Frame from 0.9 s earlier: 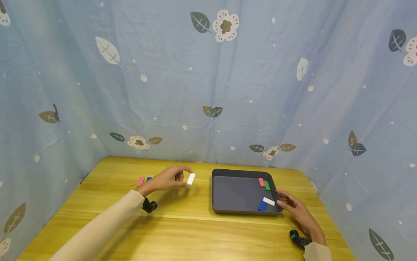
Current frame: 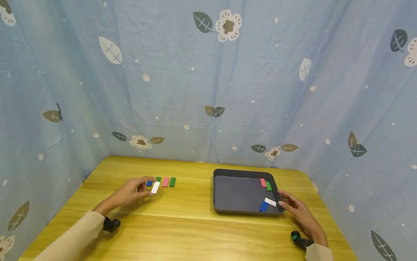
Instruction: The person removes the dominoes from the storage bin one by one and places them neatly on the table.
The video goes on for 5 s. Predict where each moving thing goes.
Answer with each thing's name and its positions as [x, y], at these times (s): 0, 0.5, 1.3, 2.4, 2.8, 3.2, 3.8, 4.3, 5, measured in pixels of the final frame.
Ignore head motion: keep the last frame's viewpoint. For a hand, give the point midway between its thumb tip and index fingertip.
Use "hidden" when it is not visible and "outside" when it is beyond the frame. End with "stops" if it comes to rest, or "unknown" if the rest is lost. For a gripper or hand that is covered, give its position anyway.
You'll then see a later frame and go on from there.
white domino: [155, 188] [136, 193] stops
left hand: [153, 188] [134, 193] [133, 195] [144, 181] [165, 172] [184, 168] [212, 166] [231, 168] [247, 174]

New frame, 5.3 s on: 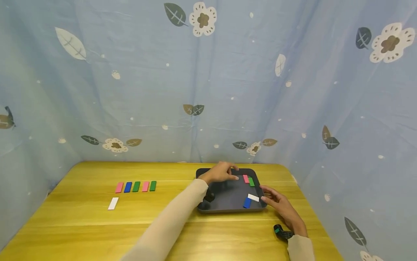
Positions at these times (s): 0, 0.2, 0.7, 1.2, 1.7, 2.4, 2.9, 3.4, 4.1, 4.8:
pink domino: [246, 178] [246, 178] [246, 178] [246, 180] [246, 180] [245, 180] [243, 176] [239, 172] [218, 174] [194, 177]
left hand: [237, 175] [240, 177] [243, 179] [244, 181] [244, 181] [243, 181] [240, 177] [237, 174] [217, 176] [192, 179]

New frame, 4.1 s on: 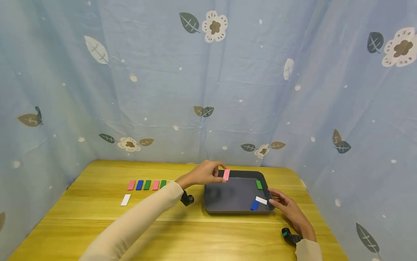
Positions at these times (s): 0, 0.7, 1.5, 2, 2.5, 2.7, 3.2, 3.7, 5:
pink domino: [226, 175] [202, 177] [170, 187] [151, 192] [140, 196] [136, 198] stops
left hand: [225, 177] [201, 178] [168, 188] [149, 194] [138, 197] [135, 198] [131, 199] [134, 199] [160, 181]

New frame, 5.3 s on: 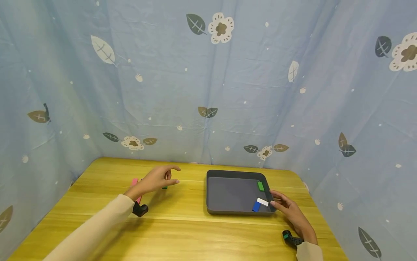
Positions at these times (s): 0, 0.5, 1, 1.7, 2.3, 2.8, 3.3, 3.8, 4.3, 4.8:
blue domino: [256, 207] [256, 207] [256, 207] [256, 207] [256, 207] [256, 206] [256, 206] [256, 207] [254, 203] [248, 194]
left hand: [178, 177] [199, 176] [221, 178] [246, 189] [256, 202] [255, 206] [253, 207] [254, 207] [253, 204] [246, 195]

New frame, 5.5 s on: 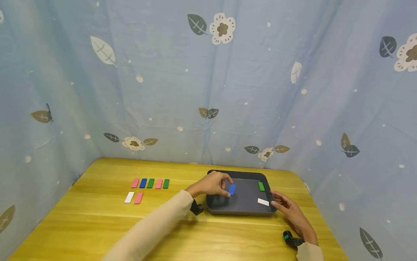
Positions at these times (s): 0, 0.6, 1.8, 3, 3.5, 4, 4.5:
blue domino: [232, 189] [219, 189] [180, 193] [149, 204] [147, 199] stops
left hand: [230, 191] [216, 191] [178, 194] [146, 205] [145, 200] [145, 200] [147, 194]

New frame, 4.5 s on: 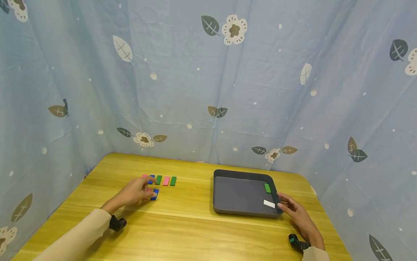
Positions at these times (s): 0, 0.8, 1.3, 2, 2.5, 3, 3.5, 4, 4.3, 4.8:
left hand: [155, 189] [189, 176] [212, 174] [236, 175] [253, 185] [264, 197] [266, 206] [263, 210] [263, 210] [267, 205]

